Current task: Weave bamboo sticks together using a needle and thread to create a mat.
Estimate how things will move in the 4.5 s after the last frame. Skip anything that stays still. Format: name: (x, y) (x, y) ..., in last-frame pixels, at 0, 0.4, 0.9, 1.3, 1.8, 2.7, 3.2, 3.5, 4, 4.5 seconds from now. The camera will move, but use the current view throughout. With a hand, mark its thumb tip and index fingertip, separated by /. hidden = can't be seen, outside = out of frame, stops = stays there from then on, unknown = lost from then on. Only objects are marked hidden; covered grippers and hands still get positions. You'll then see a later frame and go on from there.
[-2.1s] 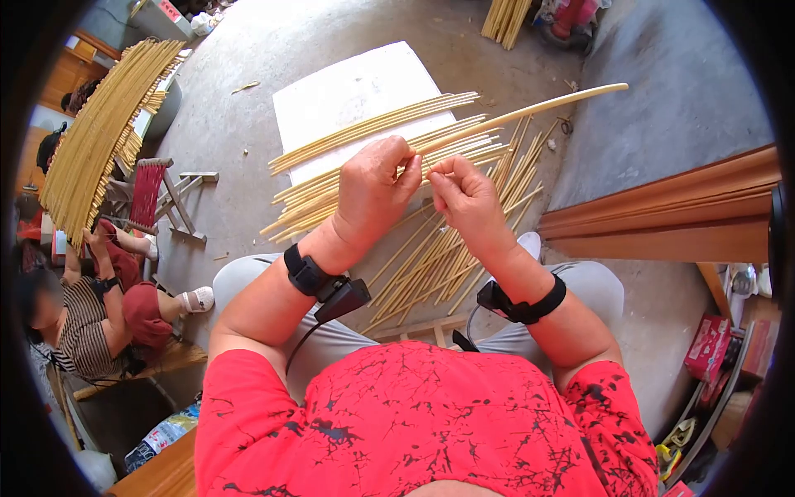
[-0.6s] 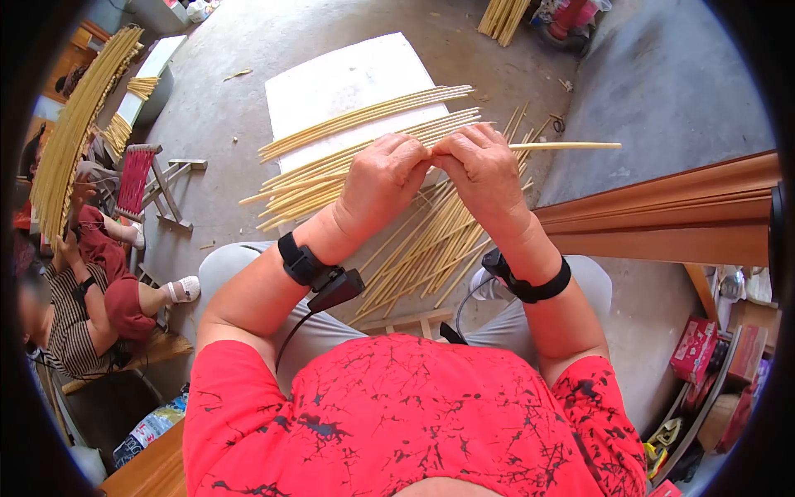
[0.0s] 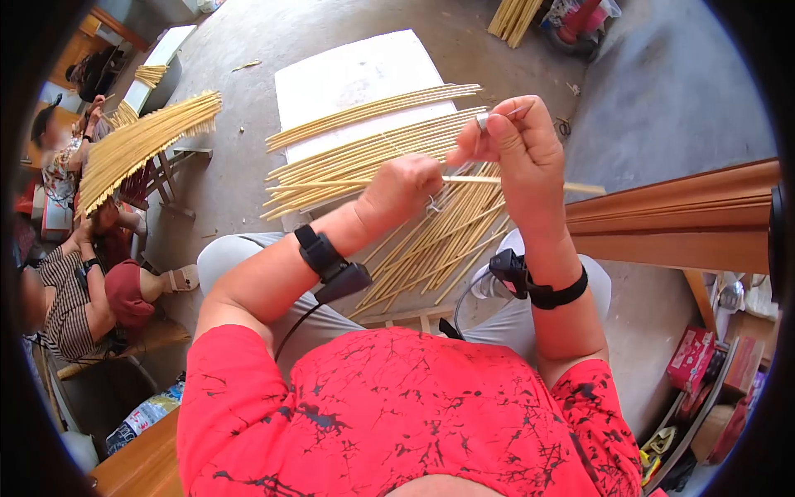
long bamboo stick: (445, 179) (391, 106) (375, 124) (373, 127) hidden hidden hidden hidden hidden hidden
long bamboo stick: hidden hidden hidden hidden (367, 110) (386, 91) (420, 111) (419, 114) stops
needle with white thread: (462, 164) (561, 156) (554, 206) (556, 212) (495, 192) (452, 159) (426, 201) (414, 152) stops
left hand: (436, 181)/(432, 182) (387, 105)/(385, 103) (371, 124)/(368, 123) (368, 126)/(367, 125) (357, 114)/(358, 111) (378, 93)/(372, 91) (399, 120)/(391, 119) (401, 120)/(392, 118) (401, 120)/(394, 120) (406, 123)/(397, 125)
right hand: (494, 114)/(495, 113) (754, 264)/(746, 265) unknown

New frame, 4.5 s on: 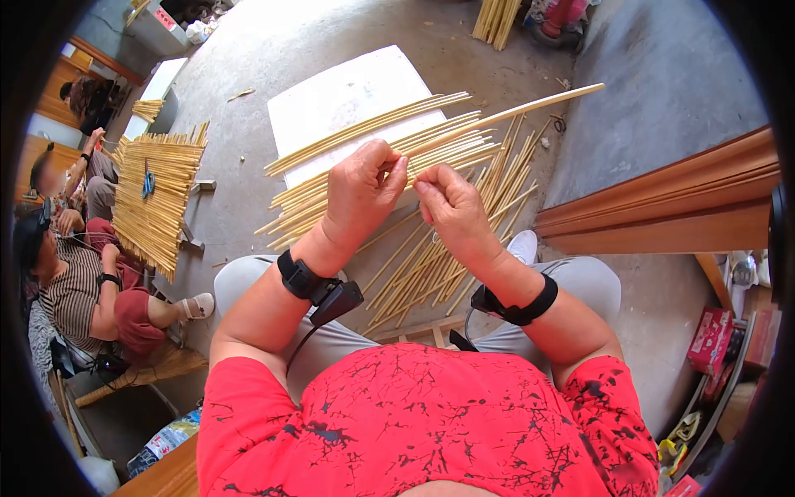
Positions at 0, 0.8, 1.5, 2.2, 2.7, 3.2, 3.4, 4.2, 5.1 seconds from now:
long bamboo stick: (416, 150) (422, 166) (410, 165) (410, 188) (420, 223) (371, 134) (365, 135) (370, 146) hidden
needle with white thread: (414, 185) (422, 208) (407, 208) (409, 213) (408, 237) (519, 206) (544, 211) (543, 205) (527, 226)
left hand: (400, 156)/(392, 160) (413, 170)/(406, 171) (399, 165)/(396, 163) (411, 195)/(409, 192) (415, 237)/(416, 238) (367, 136)/(363, 136) (365, 136)/(362, 135) (364, 143)/(362, 143) (358, 142)/(361, 139)
right hand: (420, 181)/(418, 187) (428, 168)/(427, 172) (436, 159)/(443, 145) (423, 183)/(428, 183) (455, 173)/(466, 173) (717, 295)/(717, 275) (752, 358)/(746, 363) unknown

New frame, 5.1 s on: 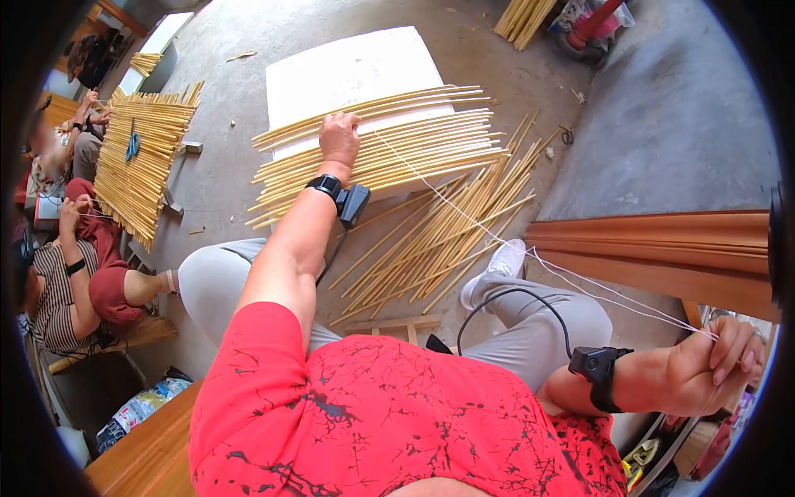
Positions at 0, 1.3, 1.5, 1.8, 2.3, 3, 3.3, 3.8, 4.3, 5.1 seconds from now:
long bamboo stick: (365, 118) (401, 146) (408, 149) (413, 151) (419, 163) (432, 176) (429, 174) (419, 170) stops
needle with white thread: (532, 252) (415, 258) (411, 256) (411, 245) (416, 254) (413, 214) (410, 214) (418, 241) stops
left hand: (357, 123)/(361, 120) (378, 149)/(367, 150) (387, 151)/(376, 153) (395, 160)/(381, 159) (401, 166)/(387, 168) (403, 179)/(397, 183) (405, 182)/(394, 185) (400, 176)/(387, 177) unknown
right hand: (749, 366)/(736, 379) (421, 192)/(418, 194) (413, 191)/(410, 194) (414, 192)/(412, 196) (419, 203)/(415, 208) (425, 212)/(419, 218) (422, 211)/(419, 217) (419, 205)/(416, 211) unknown

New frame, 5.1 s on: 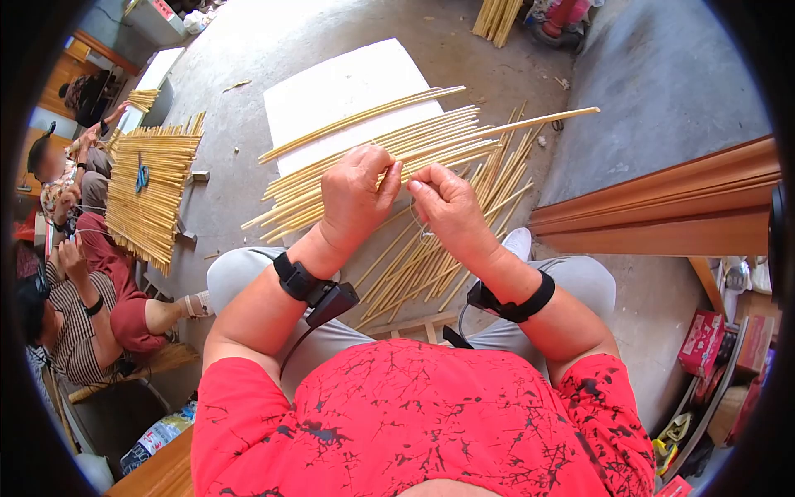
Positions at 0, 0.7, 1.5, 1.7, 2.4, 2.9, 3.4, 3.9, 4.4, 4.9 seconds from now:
long bamboo stick: (410, 154) (407, 154) (415, 170) (416, 169) (421, 190) (417, 199) (422, 208) (372, 122) (366, 133) (366, 135)
needle with white thread: (416, 217) (414, 219) (417, 218) (416, 219) (418, 211) (415, 219) (429, 219) (512, 208) (536, 210) (537, 214)
left hand: (395, 159)/(387, 163) (393, 160)/(385, 162) (404, 176)/(403, 175) (404, 176)/(403, 175) (414, 191)/(414, 184) (409, 204)/(410, 200) (405, 218)/(407, 220) (364, 123)/(361, 122) (362, 134)/(358, 133) (360, 136)/(361, 133)
right hand: (412, 181)/(412, 187) (414, 184)/(409, 188) (422, 173)/(415, 175) (426, 166)/(419, 167) (428, 185)/(434, 179) (424, 193)/(430, 189) (457, 169)/(466, 167) (684, 292)/(682, 267) unknown

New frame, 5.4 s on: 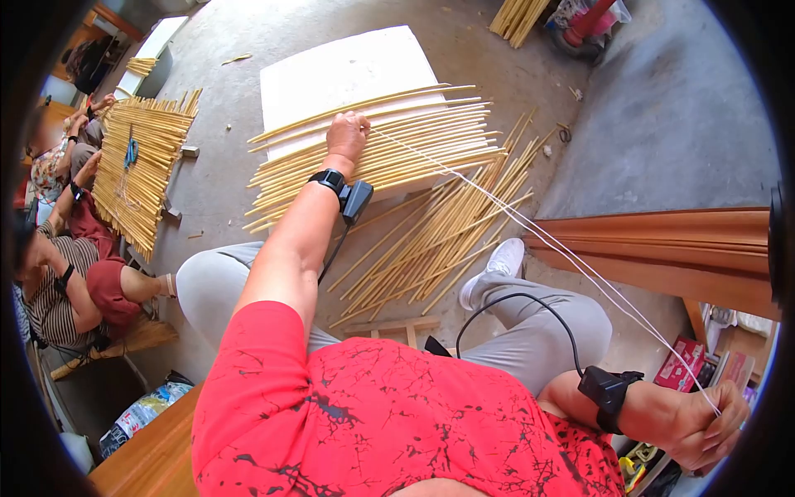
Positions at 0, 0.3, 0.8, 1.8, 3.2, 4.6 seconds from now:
needle with white thread: (547, 235) (548, 232) (479, 223) (368, 128) (382, 145) (393, 132)
left hand: (365, 125)/(367, 123) (364, 119)/(365, 120) (359, 112)/(361, 110) (357, 102)/(358, 103) (355, 102)/(356, 103) (354, 96)/(356, 95)

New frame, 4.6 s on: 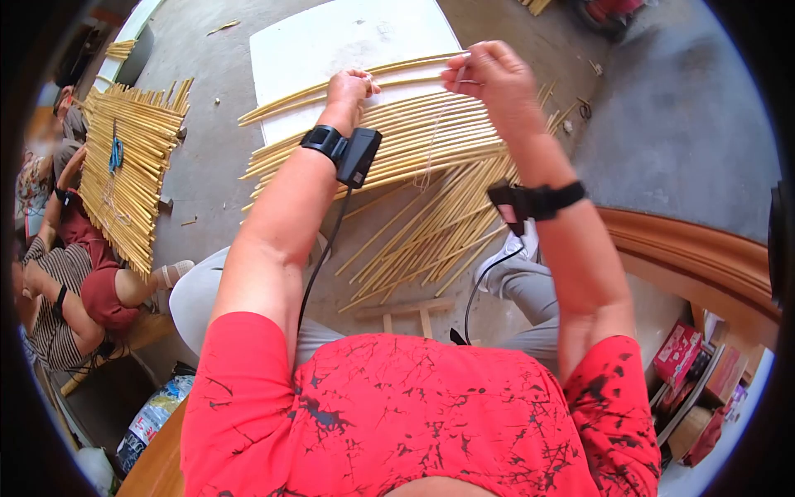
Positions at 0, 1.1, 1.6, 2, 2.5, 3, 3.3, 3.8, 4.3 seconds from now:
needle with white thread: (435, 130) (515, 193) (456, 164) (394, 114) (403, 127) (396, 122) (418, 141) (557, 241) (586, 270)
left hand: (371, 74)/(373, 73) (385, 131)/(377, 117) (380, 126)/(373, 106) (383, 123)/(363, 97) (378, 122)/(363, 97) stops
right hand: (472, 47)/(464, 53) (656, 177)/(650, 177) (512, 156)/(514, 162) (401, 121)/(406, 113) (415, 117)/(422, 117) (405, 154)/(406, 144) (430, 122)/(433, 120) unknown

